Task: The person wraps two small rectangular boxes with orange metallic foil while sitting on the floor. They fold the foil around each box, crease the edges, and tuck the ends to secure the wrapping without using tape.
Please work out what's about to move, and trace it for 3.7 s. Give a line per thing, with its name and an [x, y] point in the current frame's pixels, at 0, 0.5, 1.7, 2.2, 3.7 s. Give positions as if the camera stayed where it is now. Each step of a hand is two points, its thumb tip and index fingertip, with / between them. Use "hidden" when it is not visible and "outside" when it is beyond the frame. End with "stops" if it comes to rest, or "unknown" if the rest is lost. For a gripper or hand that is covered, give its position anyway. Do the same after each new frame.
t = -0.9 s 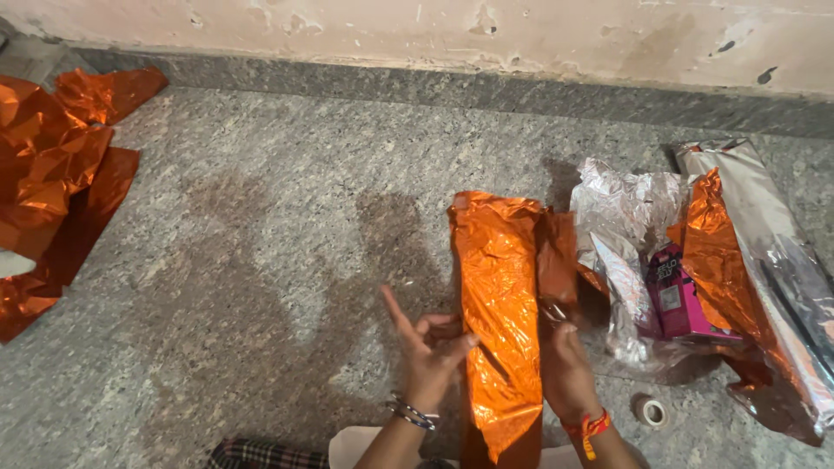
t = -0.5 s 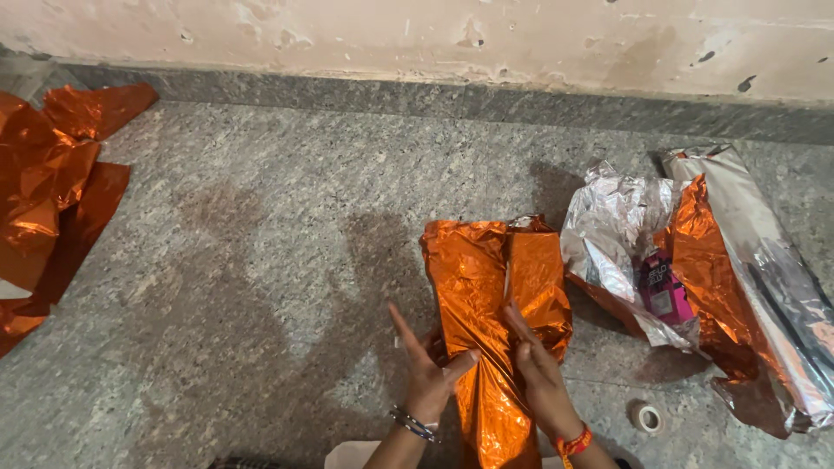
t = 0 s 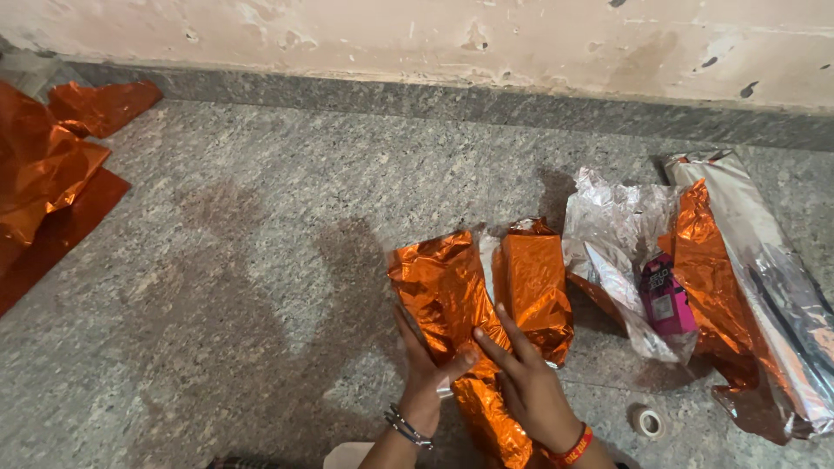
long box wrapped in orange foil: [459, 336] [451, 331] [485, 333] [531, 336] [522, 315]
left hand: [471, 350]/[394, 306] [447, 329]/[383, 314] [446, 340]/[382, 324] [471, 356]/[411, 337] [488, 375]/[415, 289]
right hand: [504, 373]/[482, 329] [458, 406]/[461, 341] [511, 377]/[473, 363] [553, 347]/[529, 328] [509, 371]/[515, 332]

